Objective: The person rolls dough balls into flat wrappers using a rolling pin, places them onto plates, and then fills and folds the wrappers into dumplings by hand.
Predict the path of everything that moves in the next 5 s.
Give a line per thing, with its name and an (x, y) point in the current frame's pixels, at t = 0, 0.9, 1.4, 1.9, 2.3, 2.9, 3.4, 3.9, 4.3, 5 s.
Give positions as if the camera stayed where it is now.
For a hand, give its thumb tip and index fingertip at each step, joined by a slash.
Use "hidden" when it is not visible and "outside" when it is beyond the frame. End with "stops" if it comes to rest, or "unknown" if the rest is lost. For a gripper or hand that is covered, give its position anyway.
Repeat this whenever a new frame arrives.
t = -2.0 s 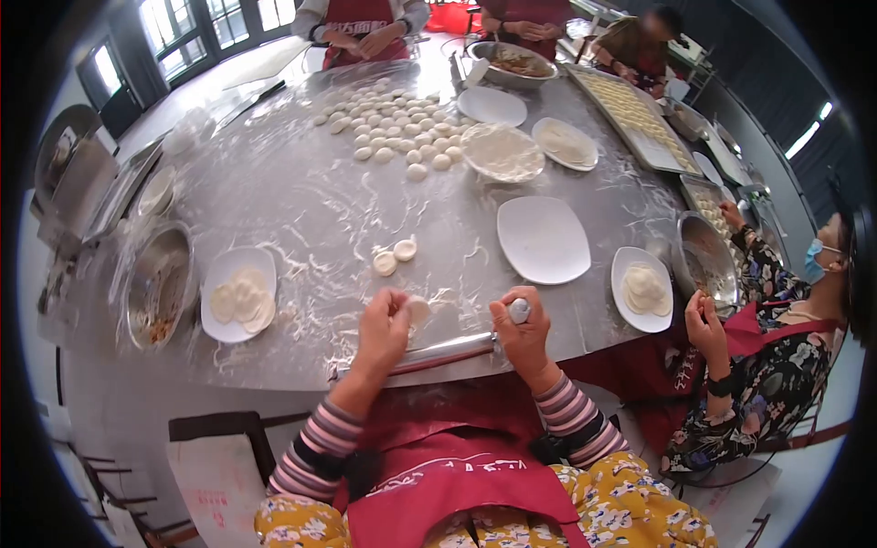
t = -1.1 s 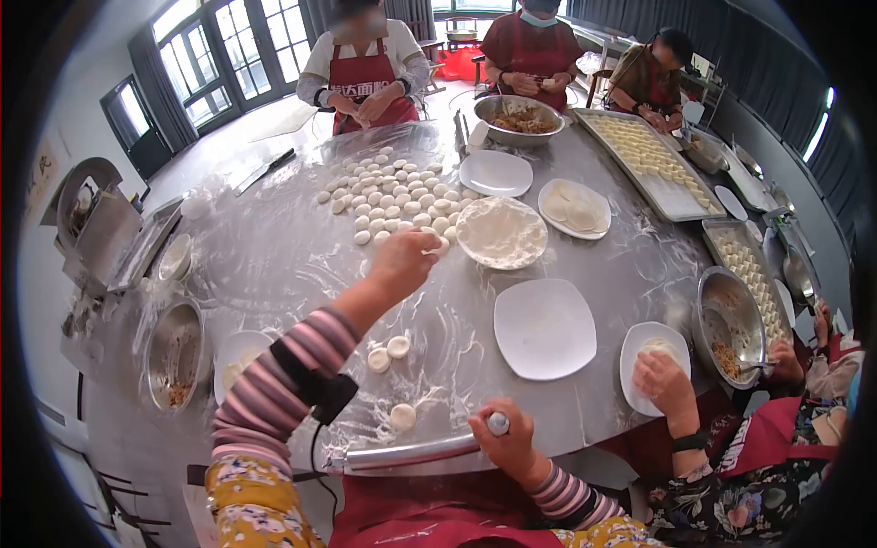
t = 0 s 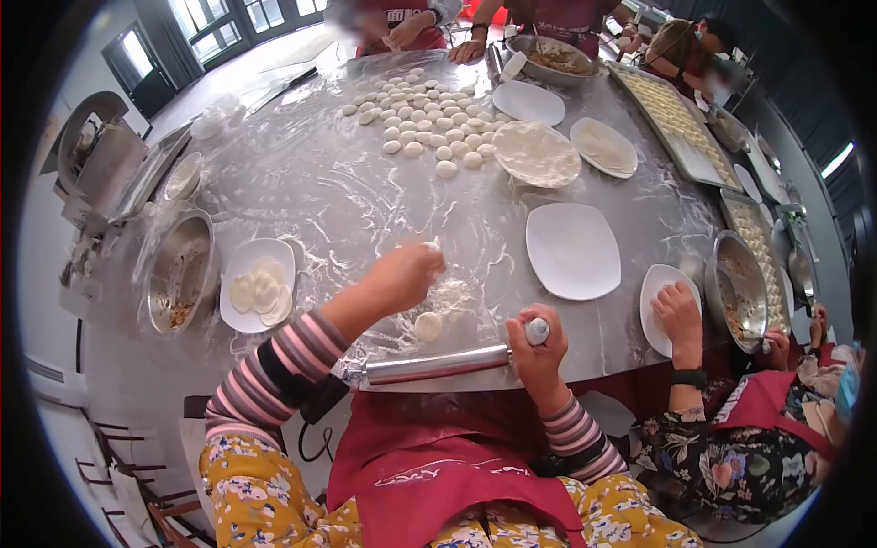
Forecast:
steel rolling pin with upright handle: (438, 364) (438, 356) (437, 365) (442, 372) (433, 334) (439, 330) (442, 334) (442, 339) (439, 368) (445, 338)
round piece of white dough: (428, 326) (433, 331) (430, 332) (458, 309) hidden hidden hidden (450, 318) (451, 334) (454, 315)
left hand: (437, 286)/(441, 273) (431, 324)/(431, 317) (418, 318)/(416, 315) (449, 296)/(443, 292) (430, 317)/(420, 312) (434, 309)/(429, 310) (438, 315)/(433, 310) (439, 322)/(436, 317) (438, 330)/(436, 327) (442, 318)/(441, 313)
right hand: (509, 321)/(527, 313) (506, 297)/(520, 290) (515, 307)/(526, 306) (517, 326)/(531, 323) (489, 257)/(503, 251) (486, 256)/(500, 247) (489, 261)/(506, 253) (499, 270)/(512, 266) (513, 312)/(529, 307) (498, 270)/(512, 265)

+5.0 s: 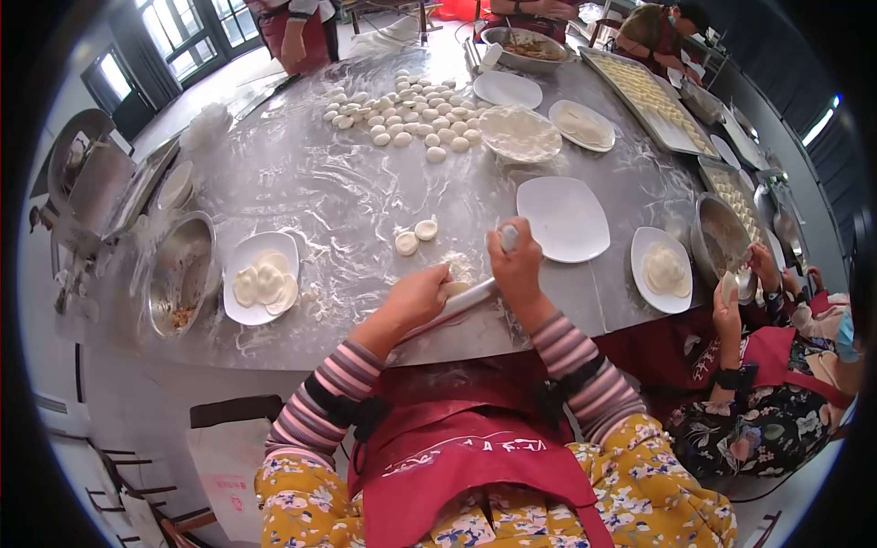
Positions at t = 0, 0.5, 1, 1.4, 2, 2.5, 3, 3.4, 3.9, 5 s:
steel rolling pin with upright handle: (451, 306) (451, 313) (449, 333) (456, 340) (460, 336) (448, 333) (447, 329) (446, 306) (444, 302) (447, 315)
round piece of white dough: (456, 288) (458, 295) (449, 310) (455, 311) (557, 228) stops
round piece of white dough: (425, 229) (425, 229) (425, 229) (425, 229) (431, 262) (436, 294) (445, 300) hidden hidden hidden
left hand: (445, 288)/(444, 285) (448, 292)/(445, 289) (440, 296)/(438, 293) (460, 289)/(456, 293) (437, 222)/(430, 208) (441, 281)/(436, 273) (435, 294)/(433, 292) (446, 287)/(443, 284) (445, 288)/(441, 284) (447, 295)/(442, 292)
right hand: (495, 236)/(507, 230) (501, 243)/(514, 238) (510, 260)/(524, 257) (518, 292)/(535, 284) (515, 294)/(533, 285) (513, 285)/(527, 280) (506, 265)/(520, 261) (489, 234)/(503, 230) (489, 231)/(502, 227) (498, 244)/(511, 242)

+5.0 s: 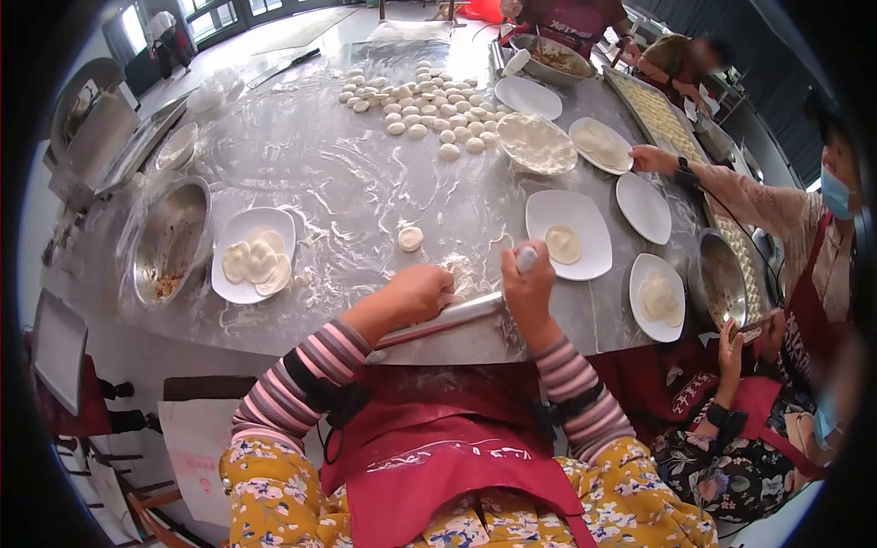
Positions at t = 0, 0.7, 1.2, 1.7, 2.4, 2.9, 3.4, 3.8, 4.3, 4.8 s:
steel rolling pin with upright handle: (444, 319) (443, 347) (444, 347) (443, 335) (441, 340) (457, 351) (461, 347) (457, 349) (435, 314) (442, 313)
round piece of white dough: hidden (449, 309) (450, 307) (447, 309) (442, 315) (465, 294) (572, 221) stops
round piece of white dough: (410, 238) (410, 238) (410, 238) (410, 238) (410, 238) (410, 238) (427, 269) (442, 296) hidden hidden
left hand: (445, 298)/(441, 294) (441, 304)/(438, 300) (442, 293)/(441, 290) (440, 293)/(440, 288) (436, 299)/(437, 296) (484, 274)/(478, 280) (427, 230)/(421, 209) (444, 282)/(433, 270) (436, 295)/(436, 290) (444, 293)/(439, 291)
right hand: (505, 253)/(519, 253) (520, 296)/(534, 297) (522, 294)/(535, 295) (517, 279)/(531, 279) (519, 292)/(533, 292) (522, 311)/(541, 308) (522, 310)/(539, 308) (523, 310)/(538, 308) (493, 244)/(505, 246) (503, 247)/(515, 249)

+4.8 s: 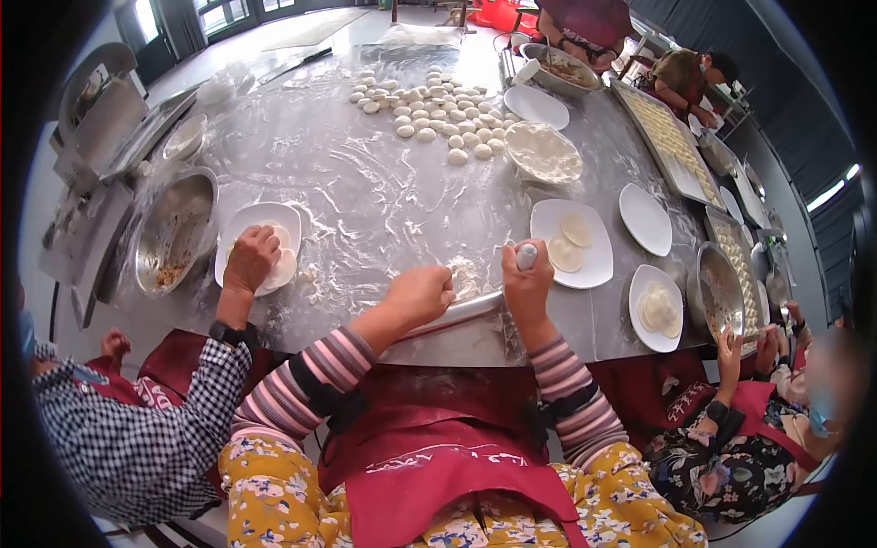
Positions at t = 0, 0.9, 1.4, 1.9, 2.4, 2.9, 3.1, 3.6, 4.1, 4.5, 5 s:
steel rolling pin with upright handle: (447, 315) (444, 347) (446, 349) (446, 349) (447, 351) (451, 339) (449, 341) (445, 352) (445, 354) (452, 332) (474, 343)
round piece of white dough: hidden (454, 317) (455, 315) (456, 319) (454, 314) (459, 313) (454, 316) (450, 319) (446, 321) (454, 313) (576, 251)
left hand: (449, 295)/(444, 293) (445, 304)/(440, 300) (446, 305)/(443, 303) (448, 309)/(444, 305) (447, 303)/(445, 299) (457, 298)/(450, 295) (451, 304)/(447, 302) (446, 298)/(446, 297) (443, 301)/(446, 298) (452, 307)/(440, 309) (559, 221)/(554, 227)
right hand: (508, 252)/(520, 255) (522, 298)/(536, 300) (524, 303)/(538, 307) (523, 304)/(537, 306) (524, 308)/(538, 312) (522, 290)/(535, 293) (522, 294)/(535, 297) (523, 309)/(536, 312) (523, 316)/(537, 320) (518, 281)/(534, 283) (521, 324)/(538, 320)

